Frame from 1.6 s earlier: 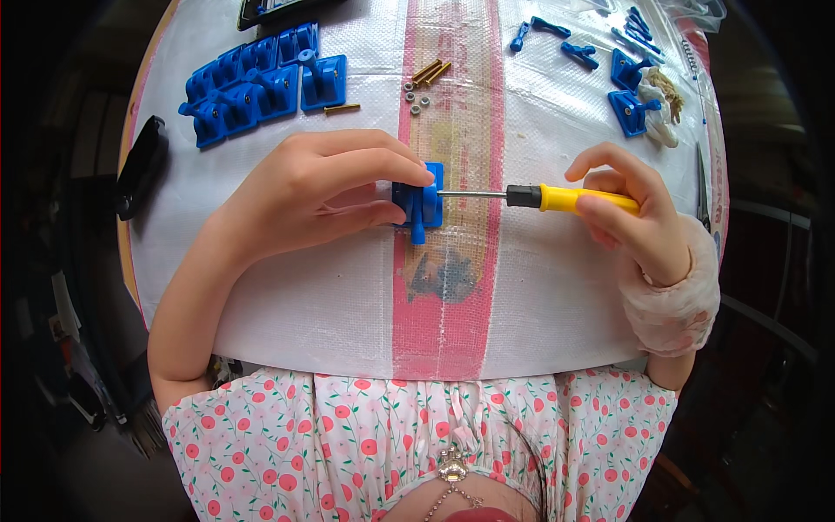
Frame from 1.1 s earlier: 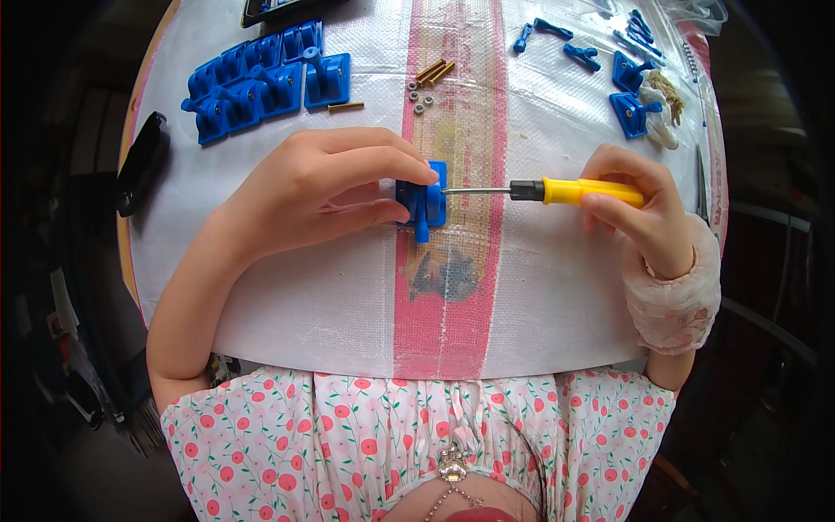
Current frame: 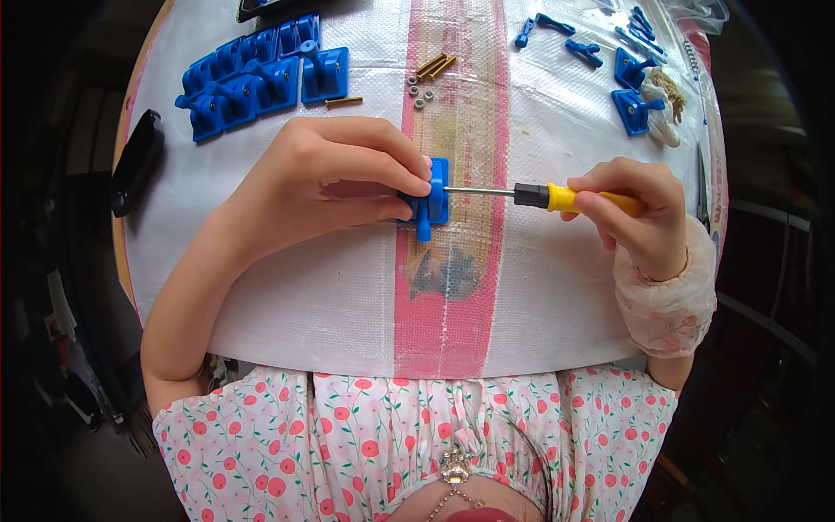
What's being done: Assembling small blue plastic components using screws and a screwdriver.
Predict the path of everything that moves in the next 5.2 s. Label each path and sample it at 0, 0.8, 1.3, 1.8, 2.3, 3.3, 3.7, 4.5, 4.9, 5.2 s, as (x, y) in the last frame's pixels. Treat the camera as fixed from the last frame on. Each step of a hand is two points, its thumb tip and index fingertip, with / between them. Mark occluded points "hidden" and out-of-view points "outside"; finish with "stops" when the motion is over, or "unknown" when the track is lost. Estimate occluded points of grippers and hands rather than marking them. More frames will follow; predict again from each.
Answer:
yellow-handled screwdriver: (555, 197) (554, 206) (545, 216) (552, 215) (539, 230) (531, 245) (531, 246) (522, 251) (526, 259) (517, 252)
blue plastic bracket with lever: (427, 193) (429, 196) (426, 200) (427, 199) (414, 201) (409, 213) (410, 214) (405, 213) (395, 210) (395, 211)
left hand: (396, 214)/(424, 194) (395, 214)/(423, 192) (396, 195)/(409, 194) (396, 230)/(443, 185) (370, 222)/(442, 186) (361, 224)/(437, 190) (360, 218)/(437, 195) (357, 214)/(433, 193) (352, 222)/(417, 187) (357, 232)/(412, 192)
right hand: (577, 200)/(574, 194) (566, 218)/(574, 197) (554, 224)/(553, 199) (554, 232)/(557, 203) (539, 244)/(547, 216) (524, 268)/(547, 256) (518, 268)/(548, 260) (521, 239)/(534, 273) (526, 267)/(535, 273) (530, 275)/(528, 241)

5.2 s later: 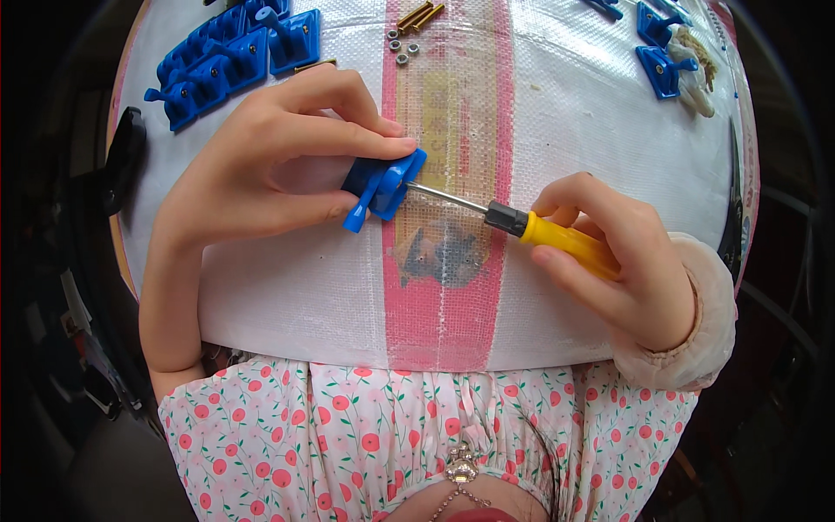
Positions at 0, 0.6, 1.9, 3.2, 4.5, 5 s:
yellow-handled screwdriver: (530, 227) (535, 233) (533, 235) (546, 227) (542, 228) (544, 218)
blue plastic bracket with lever: (385, 181) (388, 185) (389, 182) (404, 178) stops
left hand: (345, 207)/(402, 159) (347, 211)/(400, 156) (348, 215)/(397, 152) (356, 194)/(422, 157) (363, 196)/(424, 152) (349, 199)/(399, 147)
right hand: (545, 254)/(543, 214) (548, 260)/(547, 217) (544, 265)/(544, 226) (542, 255)/(588, 250) (537, 261)/(565, 243) (543, 250)/(554, 215)

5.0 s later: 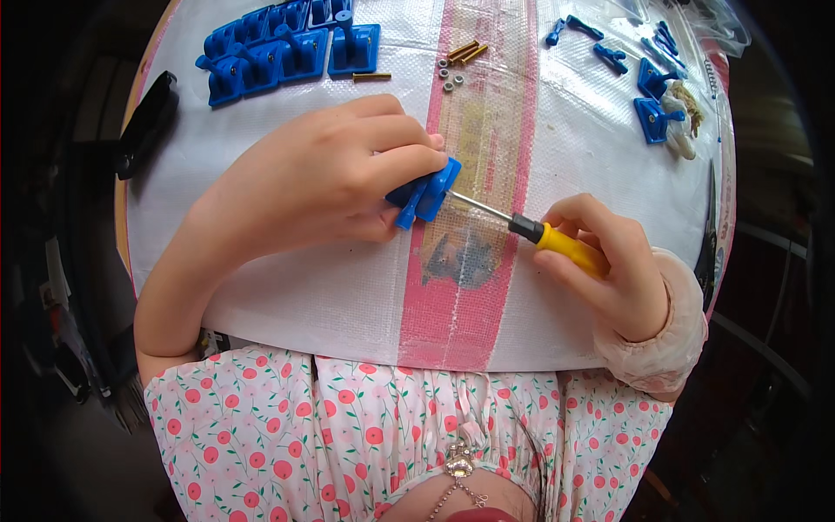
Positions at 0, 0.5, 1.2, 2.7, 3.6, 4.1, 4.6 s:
yellow-handled screwdriver: (545, 236) (491, 303) (491, 282) (581, 108) (580, 208) (620, 212) (656, 163)
blue plastic bracket with lever: (429, 188) (443, 184) (440, 182) (540, 124) (636, 109) stops
blue plastic bracket base: (330, 12) (330, 12) (330, 12) (330, 12) (355, 62) outside (494, 190)
left hand: (380, 203)/(437, 163) (397, 218)/(425, 175) (416, 192)/(426, 168) (423, 177)/(437, 138) (338, 46)/(359, 35) (339, 10)/outside (469, 209)/(530, 125)
right hand: (543, 263)/(554, 234) (498, 284)/(513, 282) (502, 273)/(511, 268) (566, 123)/(581, 101) (582, 217)/(595, 205) (613, 227)/(627, 212) (642, 170)/(649, 151)

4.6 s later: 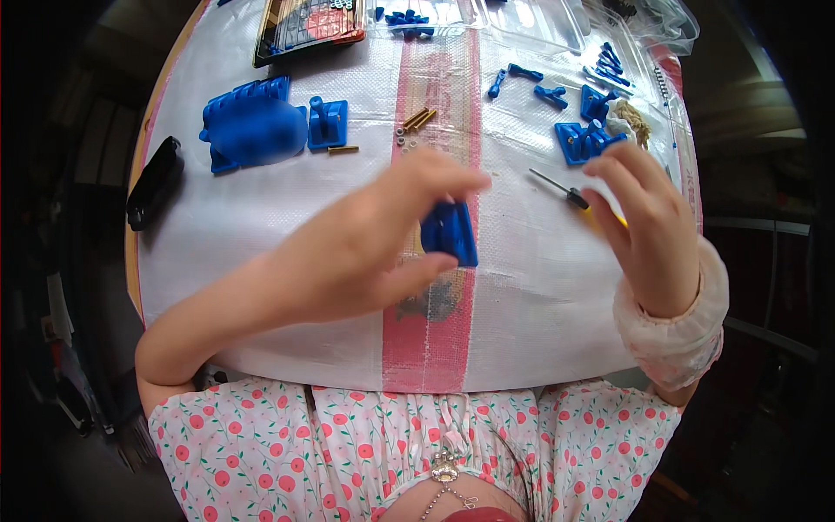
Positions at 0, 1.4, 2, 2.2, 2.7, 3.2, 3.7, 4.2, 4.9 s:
blue plastic bracket base: (450, 231) (440, 210) (438, 205) (438, 201) (437, 206) (396, 179) (422, 180) (430, 182) (419, 179)
small blue plastic lever: (497, 84) (470, 207) (467, 205) (460, 202) (462, 204) (389, 133) (402, 131) (404, 138) (393, 133)
brass screw: hidden hidden hidden hidden hidden hidden hidden (466, 144) (458, 176)
left hand: (437, 249)/(473, 174) (441, 241)/(450, 177) (434, 230)/(446, 172) (436, 227)/(445, 172) (435, 226)/(447, 183) (385, 139)/(418, 166) (391, 129)/(423, 146) (395, 136)/(433, 145) (378, 137)/(414, 140)
right hand: (596, 193)/(598, 174) (487, 227)/(484, 207) (478, 223)/(493, 214) (474, 220)/(480, 203) (472, 217)/(464, 192) (511, 164)/(484, 136) (471, 152)/(442, 123) (470, 157)/(467, 137) (453, 206)/(449, 176)

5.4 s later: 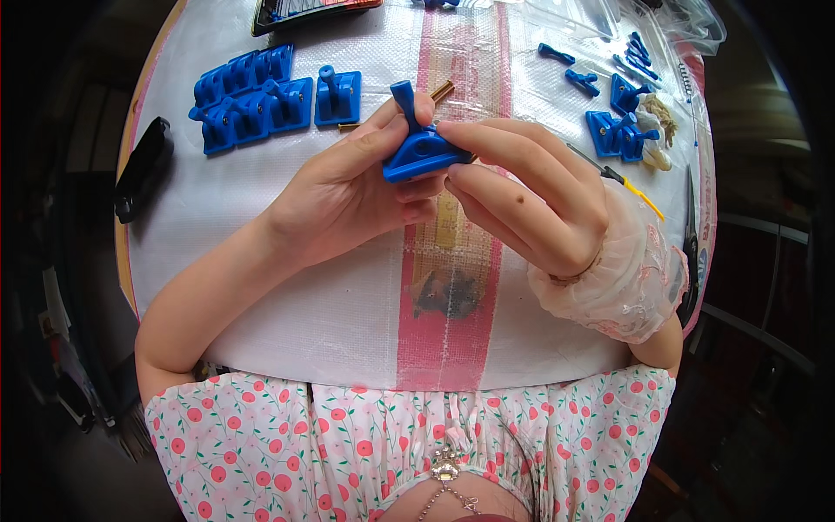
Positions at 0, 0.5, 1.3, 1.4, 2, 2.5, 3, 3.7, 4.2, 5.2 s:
blue plastic bracket base: (425, 154) (424, 156) (414, 152) (417, 148) (419, 150) (414, 145) (416, 146) (420, 144) (402, 141) (407, 139)
small blue plastic lever: (407, 106) (409, 103) (395, 99) (395, 96) (400, 98) (394, 94) (395, 94) (396, 95) (378, 93) (382, 90)
brass screw: (471, 161) hidden hidden hidden hidden hidden hidden (464, 178) (457, 154) (428, 146)
left hand: (388, 107)/(426, 115) (386, 106)/(435, 115) (373, 99)/(420, 110) (374, 98)/(419, 107) (374, 98)/(423, 103) (373, 95)/(417, 101) (373, 95)/(420, 101) (376, 92)/(424, 106) (359, 92)/(404, 102) (365, 87)/(413, 97)
right hand: (470, 193)/(469, 162) (470, 189)/(470, 158) (470, 182)/(471, 153) (469, 182)/(469, 150) (468, 186)/(468, 155) (463, 176)/(469, 154) (467, 185)/(468, 158) (468, 183)/(471, 169) (445, 199)/(454, 164) (449, 193)/(454, 166)

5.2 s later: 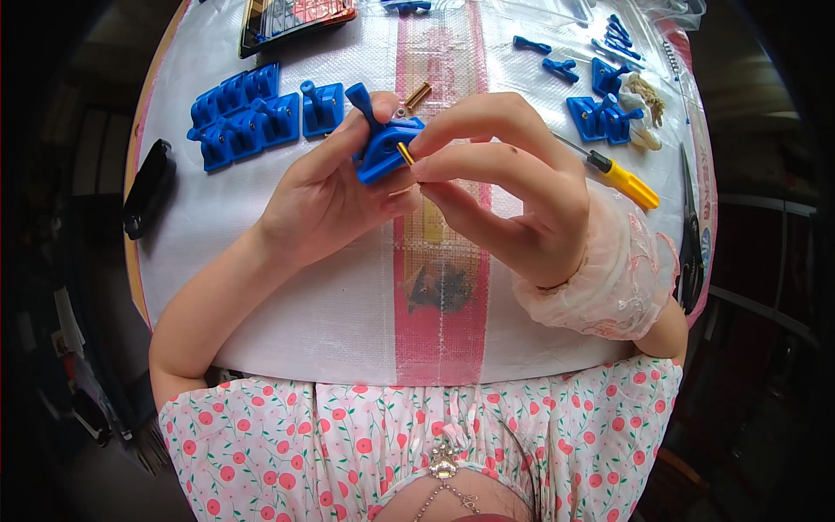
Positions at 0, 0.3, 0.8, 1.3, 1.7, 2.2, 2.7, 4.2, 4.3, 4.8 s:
blue plastic bracket base: (390, 150) (391, 148) (395, 151) (399, 152) (415, 175) (422, 194) (432, 231) (435, 254) stops
small blue plastic lever: (364, 107) (367, 106) (374, 114) (378, 119) (389, 146) (412, 179) (427, 220) (402, 257) (401, 265) (414, 291)
small silver nut: hidden hidden hidden hidden hidden (416, 123) hidden (447, 234) (448, 238) hidden
left hand: (348, 106)/(392, 111) (348, 105)/(389, 111) (348, 110)/(384, 119) (360, 119)/(393, 129) (387, 153)/(409, 127) (400, 210)/(424, 169) (398, 236)/(442, 214) (395, 260)/(429, 236) (399, 270)/(417, 243) (397, 284)/(399, 269)
right hand: (430, 197)/(428, 172) (429, 190)/(428, 166) (439, 178)/(421, 155) (442, 174)/(432, 154) (428, 182)/(439, 149) (453, 204)/(463, 186) (444, 145)/(432, 127) (461, 239)/(453, 225) (463, 244)/(460, 231) (465, 264)/(453, 255)

